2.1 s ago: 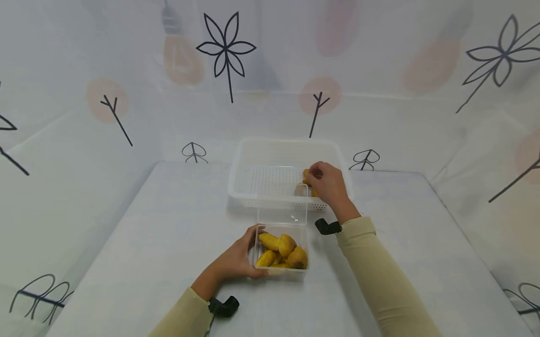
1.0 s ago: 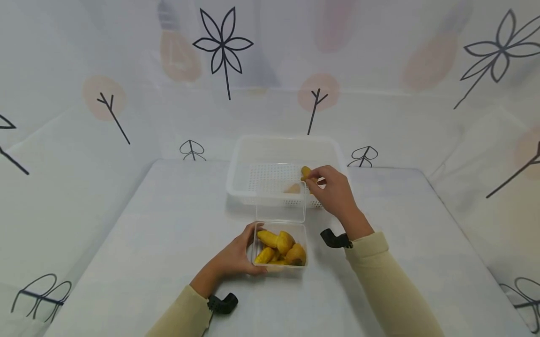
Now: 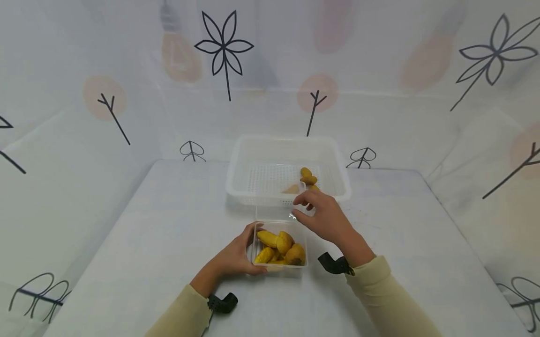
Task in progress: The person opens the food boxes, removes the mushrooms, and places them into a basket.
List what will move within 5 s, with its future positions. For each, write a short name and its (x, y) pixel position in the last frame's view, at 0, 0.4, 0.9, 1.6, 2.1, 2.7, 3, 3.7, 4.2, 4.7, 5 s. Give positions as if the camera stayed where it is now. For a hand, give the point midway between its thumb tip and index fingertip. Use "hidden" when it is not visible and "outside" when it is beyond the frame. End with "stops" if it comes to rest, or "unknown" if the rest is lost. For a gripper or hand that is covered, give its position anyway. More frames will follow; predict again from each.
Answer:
yellow mushroom with thick stem: (276, 241) (276, 241) (276, 241) (272, 240) (272, 240) (273, 237) (275, 232) (279, 221) (283, 207) (287, 193) (293, 186)
right hand: (301, 210) (295, 223) (287, 239) (282, 244) (281, 244) (280, 238) (282, 233) (290, 220) (296, 207) (302, 195) (309, 189)

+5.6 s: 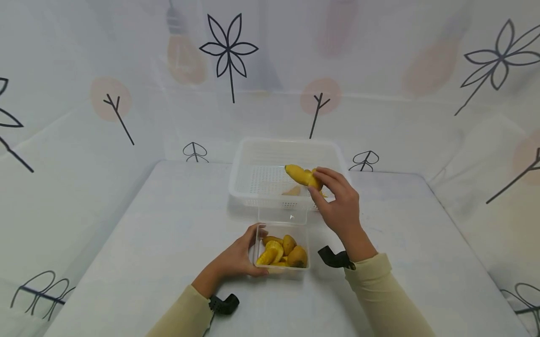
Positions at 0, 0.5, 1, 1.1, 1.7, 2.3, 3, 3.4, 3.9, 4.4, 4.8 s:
yellow mushroom with thick stem: (304, 177) (309, 172) (312, 170) (313, 170) (310, 172) (307, 175) (305, 180) (308, 182) hidden hidden hidden
right hand: (319, 181) (325, 174) (328, 172) (327, 171) (322, 172) (317, 176) (316, 179) (315, 181) (314, 180) (317, 182) (319, 188)

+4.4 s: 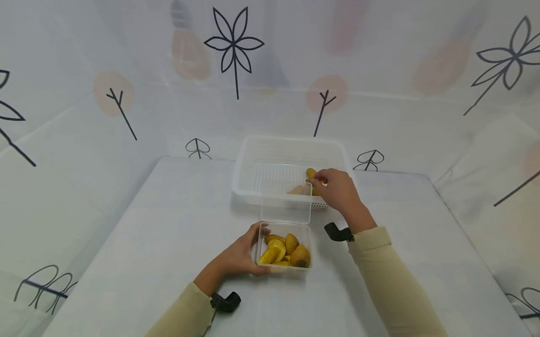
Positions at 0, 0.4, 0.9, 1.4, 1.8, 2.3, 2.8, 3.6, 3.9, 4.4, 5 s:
yellow mushroom with brown cap and tapered stem: (299, 257) (299, 257) (299, 257) (299, 257) (299, 257) (299, 257) (298, 257) (299, 255) (300, 252) (300, 247) (297, 230)
right hand: (321, 181) (324, 188) (320, 203) (311, 223) (305, 238) (300, 255) (298, 263) (301, 261) (302, 255) (303, 253) (307, 247)

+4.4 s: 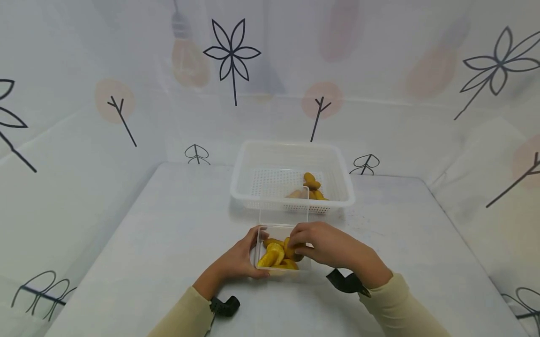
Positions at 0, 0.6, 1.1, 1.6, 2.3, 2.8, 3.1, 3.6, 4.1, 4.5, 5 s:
yellow mushroom with brown cap and tapered stem: (298, 249) (295, 232) (293, 215) (292, 193) (298, 166) (303, 153) (305, 151) (303, 153) (302, 155) (302, 158) (300, 166)
right hand: (300, 254) (304, 248) (305, 235) (308, 215) (314, 188) (316, 171) (317, 168) (313, 166) (312, 165) (311, 166) (309, 171)

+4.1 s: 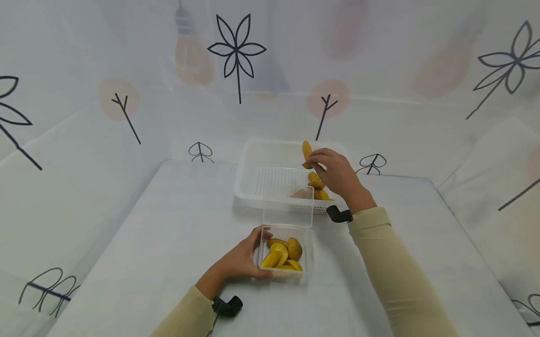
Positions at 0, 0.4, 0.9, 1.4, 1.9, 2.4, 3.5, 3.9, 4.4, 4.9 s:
yellow mushroom with brown cap and tapered stem: (308, 155) (308, 158) (306, 167) (305, 175) (287, 171) stops
right hand: (317, 165) (316, 166) (314, 171) (314, 178) (317, 180) (319, 183) (317, 197) (313, 206) (303, 221) (293, 236)

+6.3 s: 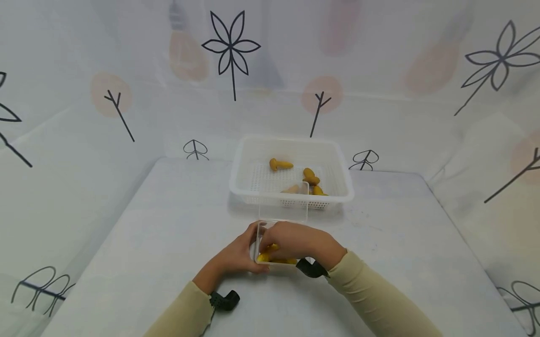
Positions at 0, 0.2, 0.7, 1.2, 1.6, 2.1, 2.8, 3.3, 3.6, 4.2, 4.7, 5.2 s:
yellow mushroom with wide cap: (267, 253) (267, 253) (266, 255) (268, 252) (270, 245) (273, 240) (277, 221) (279, 205) (283, 195) (291, 173) (304, 159) (309, 156)
right hand: (270, 260) (270, 261) (270, 260) (274, 256) (274, 246) (277, 236) (284, 216) (290, 200) (294, 191) (307, 167) (319, 151) (324, 147)

